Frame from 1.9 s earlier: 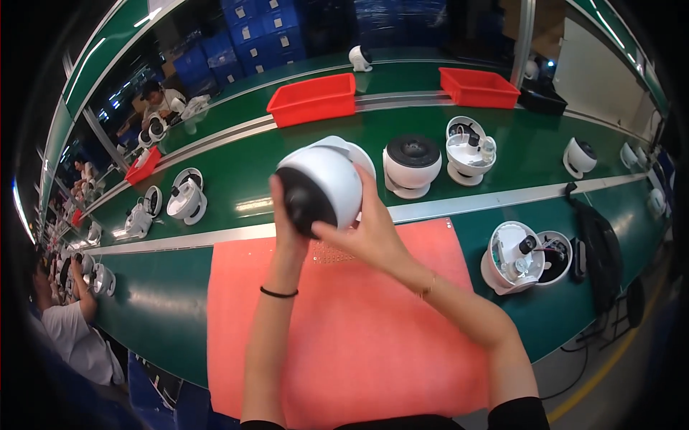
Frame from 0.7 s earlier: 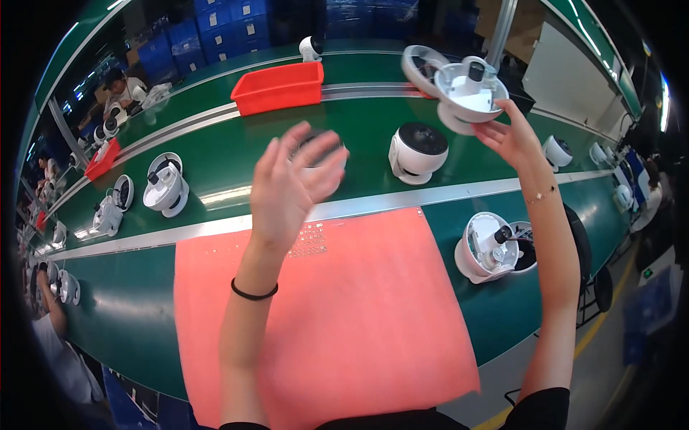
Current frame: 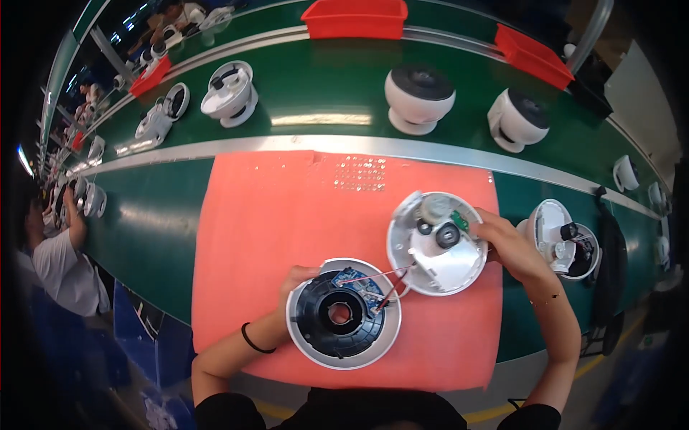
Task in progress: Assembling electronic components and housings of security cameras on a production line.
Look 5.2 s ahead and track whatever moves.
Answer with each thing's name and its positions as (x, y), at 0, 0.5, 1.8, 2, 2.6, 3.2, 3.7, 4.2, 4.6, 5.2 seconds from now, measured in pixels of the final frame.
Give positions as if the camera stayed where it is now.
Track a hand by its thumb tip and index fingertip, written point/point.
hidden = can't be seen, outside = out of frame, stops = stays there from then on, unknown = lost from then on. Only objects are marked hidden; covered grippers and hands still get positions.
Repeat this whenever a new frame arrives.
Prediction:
white dome camera with wired cover: (431, 247) (411, 258) (381, 267) (376, 269) (348, 273) (304, 270) (260, 301) (234, 287) (213, 270) (238, 350)
left hand: (313, 265)/(354, 279) (289, 285)/(341, 298) (333, 377)/(350, 347) (329, 371)/(339, 343) (308, 368)/(311, 327) (256, 354)/(252, 315) (223, 354)/(226, 291) (208, 343)/(196, 288) (216, 283)/(214, 226) (177, 353)/(190, 313)
right hand: (470, 225)/(454, 218) (318, 391)/(291, 373) (400, 397)/(417, 358) (400, 383)/(411, 347) (371, 387)/(373, 348) (297, 391)/(311, 334) (259, 384)/(304, 297) (230, 373)/(269, 271) (213, 346)/(278, 252) (231, 405)/(229, 324)

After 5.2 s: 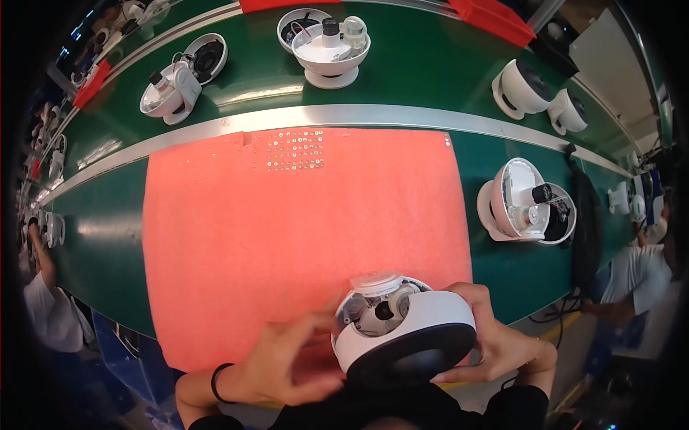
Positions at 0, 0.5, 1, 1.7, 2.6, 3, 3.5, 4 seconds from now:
white dome camera with wired cover: (403, 331) (366, 335) (335, 346) (284, 343) (181, 291) (94, 197) (113, 126) (121, 110)
white dome camera with wired cover: (328, 49) (328, 49) (328, 49) (328, 49) (328, 49) (328, 49) (328, 49) (369, 52)
left hand: (344, 376)/(334, 318) (324, 388)/(297, 341) (299, 388)/(251, 361) (254, 382)/(220, 354) (198, 346)/(178, 257) (120, 218)/(144, 165) (114, 115)/(148, 100) (123, 108)/(138, 101)
right hand: (435, 386)/(441, 295) (409, 386)/(417, 316) (369, 343)/(389, 316) (294, 415)/(274, 395) (208, 336)/(230, 254) (148, 252)/(174, 140) (142, 136)/(175, 87) (365, 61)/(378, 70)

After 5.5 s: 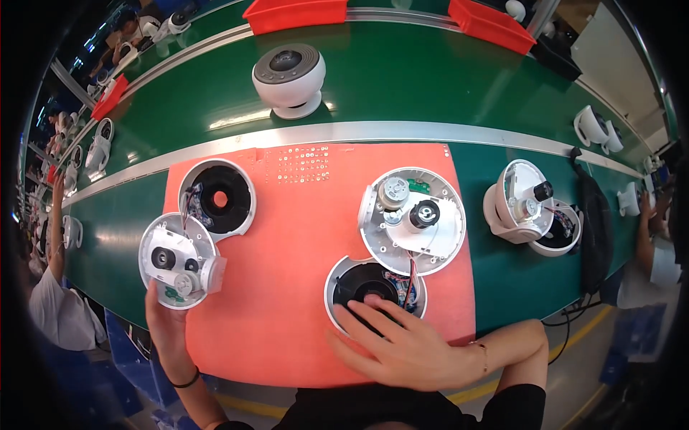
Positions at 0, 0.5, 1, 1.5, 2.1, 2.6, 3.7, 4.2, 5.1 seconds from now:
white dome camera with wired cover: (409, 224) (408, 251) (411, 289) (418, 292) stops
left hand: (145, 283)/(160, 260) (256, 343)/(305, 312) (265, 370)/(337, 335) (368, 387)/(362, 340) (375, 386)/(374, 354) (381, 385)/(378, 341) (371, 387)/(369, 357) (380, 383)/(375, 342) (378, 388)/(371, 349)
right hand: (364, 354)/(336, 331) (347, 391)/(320, 388) (340, 406)/(309, 407) (428, 416)/(421, 364) (429, 400)/(435, 347) (431, 399)/(441, 335) (424, 407)/(442, 345) (435, 381)/(447, 347) (426, 386)/(418, 355)

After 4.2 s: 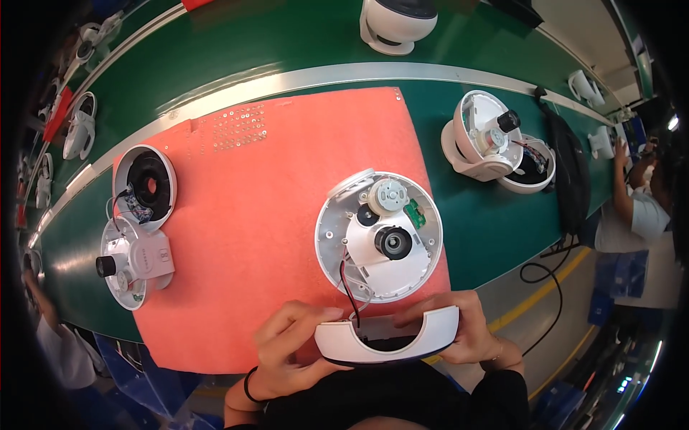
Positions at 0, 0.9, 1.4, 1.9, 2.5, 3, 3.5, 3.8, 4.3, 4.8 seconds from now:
white dome camera with wired cover: (379, 241) (382, 240) (379, 241) (380, 242) (379, 243) (378, 241) (378, 243) (380, 244) (385, 255) (391, 240)
left hand: (350, 352)/(334, 307) (348, 359)/(332, 316) (342, 357)/(332, 326) (338, 355)/(335, 325) (344, 355)/(329, 330) (330, 365)/(302, 303) (343, 362)/(297, 303) (349, 362)/(319, 314) (348, 314)/(311, 293) (353, 261)/(308, 271)
right hand: (413, 343)/(420, 304) (405, 348)/(389, 315) (400, 376)/(416, 323) (399, 380)/(415, 327) (394, 366)/(410, 314) (399, 364)/(413, 313) (381, 354)/(420, 290) (390, 353)/(417, 311) (434, 282)/(433, 251) (428, 206)/(450, 231)

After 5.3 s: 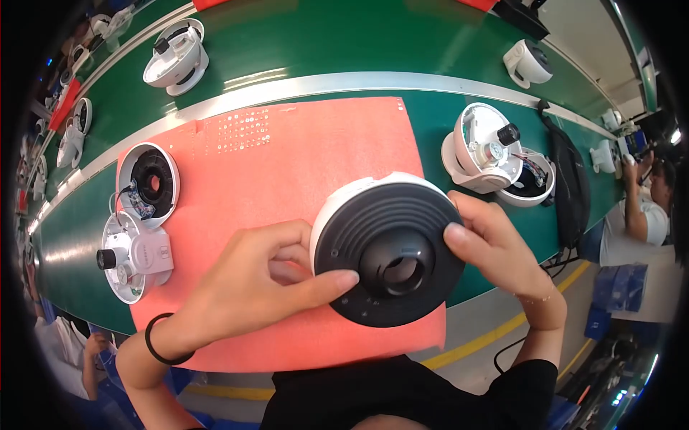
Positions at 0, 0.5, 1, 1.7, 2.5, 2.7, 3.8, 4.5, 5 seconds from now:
white dome camera with wired cover: (388, 249) (373, 250) (373, 251) (372, 247) (373, 251) (373, 254) (385, 273) (396, 260) (383, 260)
left hand: (354, 282)/(332, 268) (327, 364)/(325, 339) (325, 364)/(326, 338) (322, 363)/(335, 359) (324, 364)/(330, 353) (336, 366)/(330, 343) (337, 293)/(327, 239) (366, 324)/(338, 243) (347, 309)/(301, 288)
right hand: (438, 233)/(437, 241) (419, 360)/(416, 317) (403, 384)/(416, 326) (405, 369)/(407, 377) (396, 372)/(400, 363) (394, 379)/(404, 343) (424, 312)/(409, 235) (412, 331)/(448, 214) (431, 283)/(437, 254)

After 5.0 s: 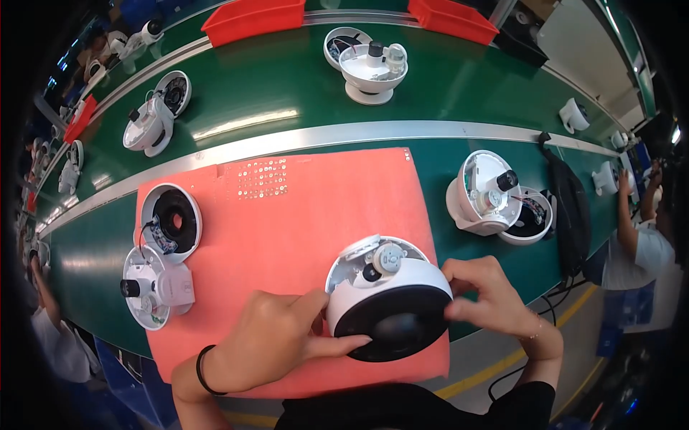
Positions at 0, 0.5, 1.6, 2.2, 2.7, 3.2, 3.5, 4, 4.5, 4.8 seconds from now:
white dome camera with wired cover: (388, 299) (388, 291) (391, 292) (387, 288) (391, 288) (375, 237) (326, 175) (323, 81) (389, 71) (400, 70)
white dome camera with wired cover: (370, 69) (370, 69) (515, 135) (534, 165) stops
white dome camera with wired cover: (153, 118) (153, 118) (153, 118) (153, 118) (153, 118) (153, 118) (153, 118) (153, 118) (280, 83) (283, 87)
left hand: (355, 341)/(315, 323) (353, 319)/(312, 301) (346, 309)/(330, 291) (355, 318)/(306, 305) (349, 316)/(314, 294) (369, 306)/(342, 214) (289, 219)/(293, 157) (255, 71)/(286, 68) (263, 94)/(268, 94) (251, 89)/(257, 94)
right hand: (430, 318)/(437, 292) (420, 263)/(447, 271) (513, 167)/(525, 155) (442, 307)/(443, 261) (419, 284)/(406, 230) (382, 291)/(396, 204) (352, 233)/(371, 131) (323, 125)/(360, 76) (402, 67)/(391, 78) (356, 98)/(381, 85)

